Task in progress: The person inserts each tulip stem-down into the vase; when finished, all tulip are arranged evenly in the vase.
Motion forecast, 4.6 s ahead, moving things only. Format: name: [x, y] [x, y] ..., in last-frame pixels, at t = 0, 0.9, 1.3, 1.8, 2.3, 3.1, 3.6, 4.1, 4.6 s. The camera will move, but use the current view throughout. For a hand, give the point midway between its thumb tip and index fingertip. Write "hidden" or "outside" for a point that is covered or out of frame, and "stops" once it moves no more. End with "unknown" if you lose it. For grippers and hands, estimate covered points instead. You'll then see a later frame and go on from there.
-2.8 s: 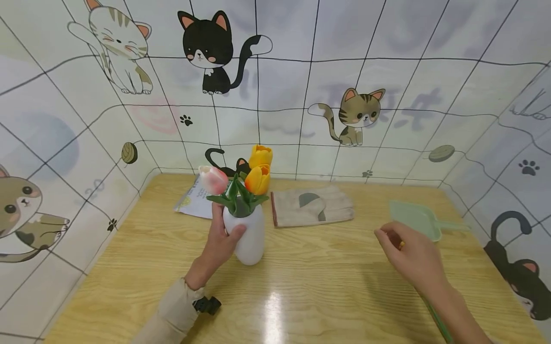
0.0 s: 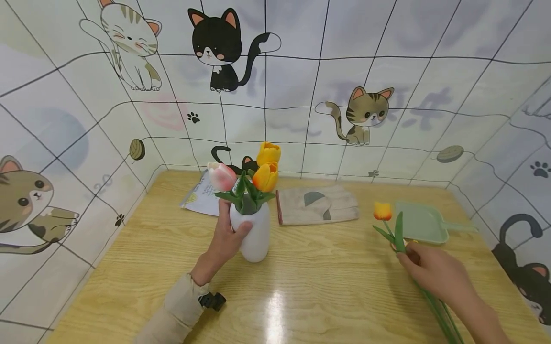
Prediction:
yellow-orange tulip: [402, 251] [349, 228] [327, 204] [323, 179] [343, 164] [407, 165] [346, 170] [299, 178] [274, 180]
right hand: [407, 262] [349, 233] [326, 211] [323, 190] [339, 173] [379, 171] [330, 179] [290, 191] [267, 203]

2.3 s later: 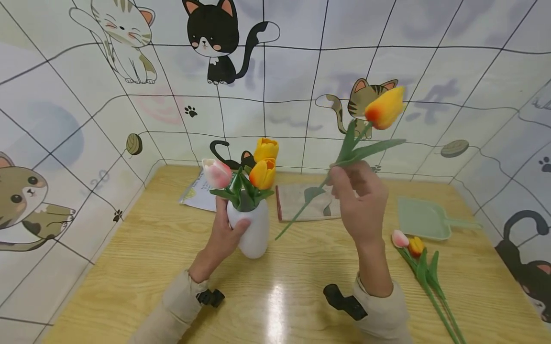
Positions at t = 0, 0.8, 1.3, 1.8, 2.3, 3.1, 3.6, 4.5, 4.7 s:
yellow-orange tulip: [343, 161] [411, 162] [346, 167] [298, 174] [272, 176] [264, 175] [269, 176] stops
right hand: [339, 169] [381, 168] [329, 175] [288, 188] [265, 199] [260, 206] [264, 202] [334, 209] [363, 215]

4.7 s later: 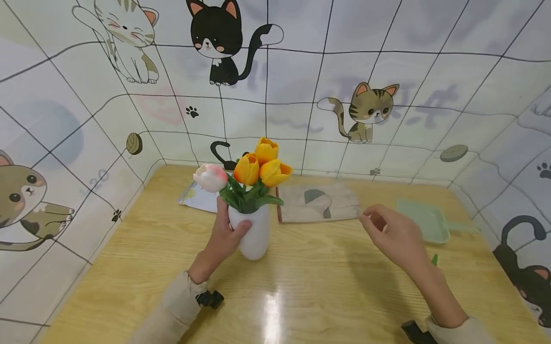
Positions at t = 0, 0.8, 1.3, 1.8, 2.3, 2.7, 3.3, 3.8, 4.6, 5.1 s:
pink tulip: [423, 283] [423, 283] [423, 283] [421, 279] [421, 265] [405, 247] [361, 220] [336, 204] [419, 173] [427, 185]
right hand: [364, 218] [426, 268] [427, 292] [424, 285] [422, 272] [405, 254] [362, 229] [334, 210] [400, 177] [411, 183]

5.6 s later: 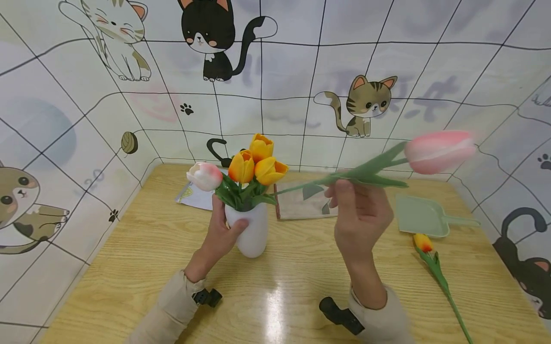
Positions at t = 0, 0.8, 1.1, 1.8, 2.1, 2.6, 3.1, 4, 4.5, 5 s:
pink tulip: [357, 174] [287, 175] [272, 171] [258, 169] stops
right hand: [344, 178] [283, 188] [266, 196] [260, 204] [267, 202] [286, 208] [333, 215] [408, 243] [437, 261] [451, 278]

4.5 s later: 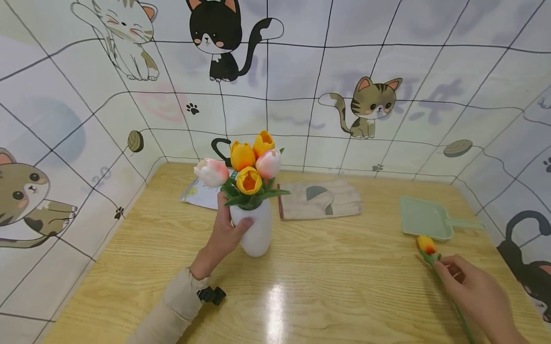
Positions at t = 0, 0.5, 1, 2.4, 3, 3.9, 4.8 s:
yellow-orange tulip: [443, 278] [443, 278] [447, 282] [432, 277] [396, 258] [340, 227] [325, 182]
right hand: [441, 263] [455, 280] [448, 297] [432, 283] [396, 263] [340, 228] [326, 191]

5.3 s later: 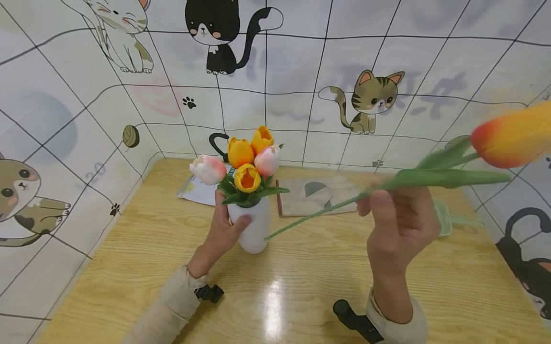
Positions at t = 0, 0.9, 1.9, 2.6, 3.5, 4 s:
yellow-orange tulip: [409, 179] [352, 182] [267, 190] [261, 189] stops
right hand: [381, 188] [327, 188] [265, 208] [259, 211] [325, 215] [370, 217]

